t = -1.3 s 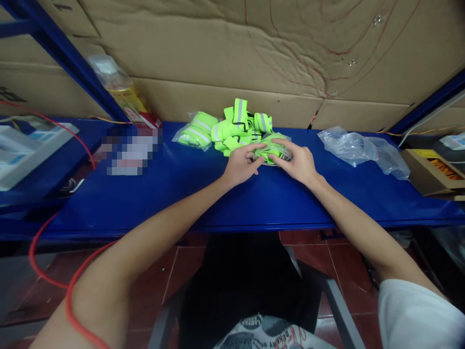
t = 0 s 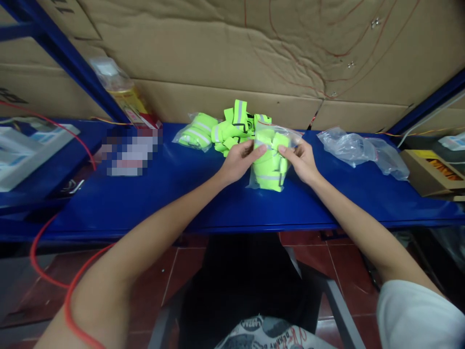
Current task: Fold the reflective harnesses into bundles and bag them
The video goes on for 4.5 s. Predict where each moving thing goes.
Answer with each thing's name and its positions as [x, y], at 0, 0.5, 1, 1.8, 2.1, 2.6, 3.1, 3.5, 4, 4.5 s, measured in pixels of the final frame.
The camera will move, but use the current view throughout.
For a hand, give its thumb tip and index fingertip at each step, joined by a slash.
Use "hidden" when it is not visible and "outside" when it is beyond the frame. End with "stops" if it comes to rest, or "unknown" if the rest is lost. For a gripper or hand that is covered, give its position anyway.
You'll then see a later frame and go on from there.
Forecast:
clear bag with folded neon harness: [270, 160] [270, 177] [270, 181] [267, 172] [267, 174] [266, 176] [264, 174] [264, 173] [265, 168] [265, 168]
left hand: [268, 146]/[267, 150] [276, 158]/[254, 172] [274, 156]/[270, 167] [264, 143]/[262, 150] [266, 142]/[263, 156] [266, 146]/[263, 150] [260, 141]/[259, 143] [261, 139]/[259, 143] [253, 128]/[246, 139] [255, 133]/[249, 138]
right hand: [277, 149]/[275, 137] [273, 160]/[272, 146] [275, 159]/[270, 158] [276, 144]/[273, 147] [274, 152]/[278, 149] [275, 145]/[273, 147] [279, 143]/[279, 146] [280, 144]/[282, 144] [286, 138]/[285, 141] [284, 139]/[285, 142]

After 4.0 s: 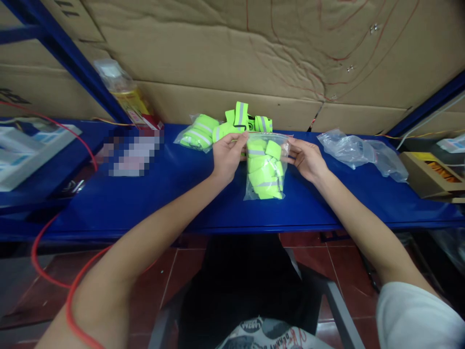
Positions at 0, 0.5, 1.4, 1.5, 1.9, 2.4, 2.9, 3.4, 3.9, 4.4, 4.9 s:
clear bag with folded neon harness: [265, 169] [265, 169] [265, 173] [265, 174] [265, 173] [266, 175] [267, 176] [269, 182] [271, 185] [271, 188] [273, 192]
left hand: [254, 130]/[247, 140] [256, 134]/[250, 139] [261, 139]/[256, 142] [261, 140]/[255, 142] [262, 140]/[254, 143] [263, 143]/[258, 144] [265, 145]/[255, 148] [270, 151]/[261, 154] [268, 154]/[262, 156] [270, 157]/[264, 158] [272, 161]/[266, 163]
right hand: [286, 140]/[286, 143] [285, 140]/[286, 143] [282, 142]/[283, 147] [281, 143]/[281, 146] [281, 143]/[280, 146] [278, 147]/[276, 148] [279, 146]/[279, 148] [274, 152]/[275, 153] [272, 155]/[273, 157] [270, 159]/[271, 157] [268, 161]/[271, 159]

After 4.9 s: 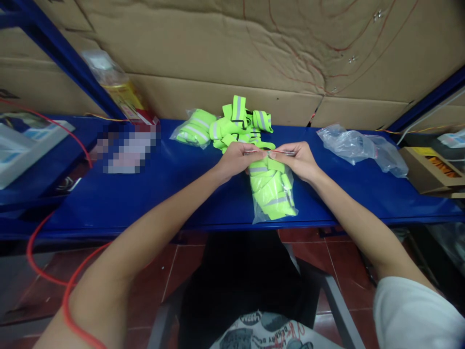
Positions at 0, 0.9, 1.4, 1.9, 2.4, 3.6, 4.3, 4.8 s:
clear bag with folded neon harness: [272, 188] [273, 188] [273, 187] [274, 190] [273, 184] [307, 119] [288, 137] [286, 134]
left hand: [270, 157]/[265, 159] [270, 153]/[260, 159] [270, 155]/[263, 158] [270, 156]/[267, 160] [269, 151]/[261, 155] [254, 143]/[256, 139] [258, 157]/[258, 154] [259, 158]/[258, 152]
right hand: [266, 157]/[269, 155] [268, 156]/[271, 156] [267, 157]/[271, 156] [267, 161]/[269, 158] [269, 155]/[273, 155] [331, 114]/[320, 120] [284, 152]/[283, 139] [273, 144]/[276, 132]

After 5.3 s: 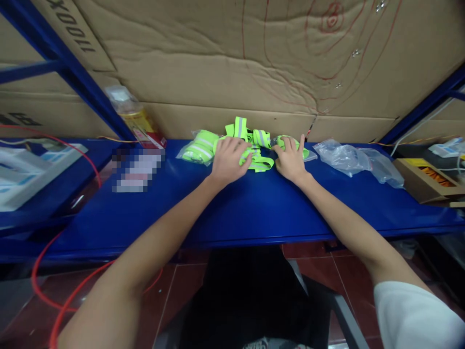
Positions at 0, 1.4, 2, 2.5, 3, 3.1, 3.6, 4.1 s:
neon reflective harness with black buckle: [238, 143] [230, 147] [250, 163] [261, 168] [248, 198] [247, 203] [285, 191] [325, 222]
neon reflective harness with black adjusters: [257, 140] [257, 140] [257, 144] [249, 140] [249, 145] stops
left hand: [250, 156]/[248, 148] [212, 129]/[223, 137] [239, 135]/[242, 145] [236, 129]/[240, 150] [227, 124]/[233, 148] [229, 124]/[234, 149] [249, 211]/[263, 195] [245, 161]/[246, 159]
right hand: [278, 158]/[272, 151] [241, 191]/[246, 179] [251, 170]/[255, 142] [257, 169]/[264, 131] [258, 163]/[250, 168] [265, 157]/[257, 171] [309, 138]/[310, 159] [355, 207]/[356, 224]

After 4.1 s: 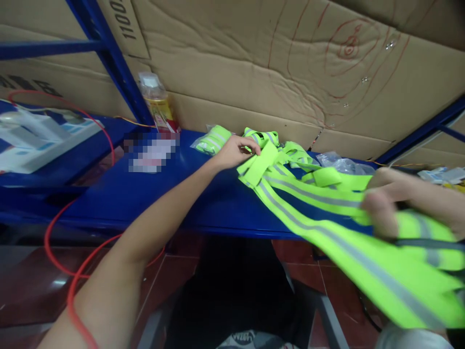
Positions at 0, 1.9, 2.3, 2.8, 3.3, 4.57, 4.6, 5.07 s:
neon reflective harness with black buckle: [331, 208] [267, 182] [260, 206] [261, 191] [266, 180] stops
left hand: [256, 158]/[257, 157] [237, 110]/[249, 135] [269, 148]/[259, 176] [252, 138]/[252, 153] [239, 108]/[250, 130] [259, 138]/[252, 140] [258, 138]/[252, 140] [240, 121]/[238, 112]
right hand: [355, 200]/[353, 217] [324, 130]/[297, 130] [276, 174]/[260, 184] [289, 149]/[275, 159] [314, 130]/[289, 136] [301, 139]/[300, 136] [302, 139]/[300, 136] [317, 135]/[308, 143]

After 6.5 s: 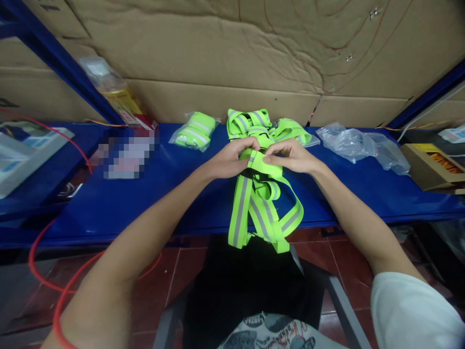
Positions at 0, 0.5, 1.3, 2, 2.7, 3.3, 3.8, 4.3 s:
neon reflective harness with black buckle: [262, 192] [264, 195] [268, 201] [262, 194] [262, 193] [260, 195] stops
left hand: [266, 162]/[254, 157] [260, 164]/[250, 166] [257, 177]/[251, 177] [253, 168]/[244, 162] [256, 165]/[254, 156] [246, 172]/[246, 168] [251, 176]/[248, 176] [259, 183]/[258, 162]
right hand: [261, 165]/[264, 165] [258, 170]/[261, 161] [266, 184]/[274, 179] [259, 169]/[275, 164] [263, 172]/[276, 165] [266, 176]/[272, 167] [267, 181]/[271, 168] [268, 175]/[267, 164]

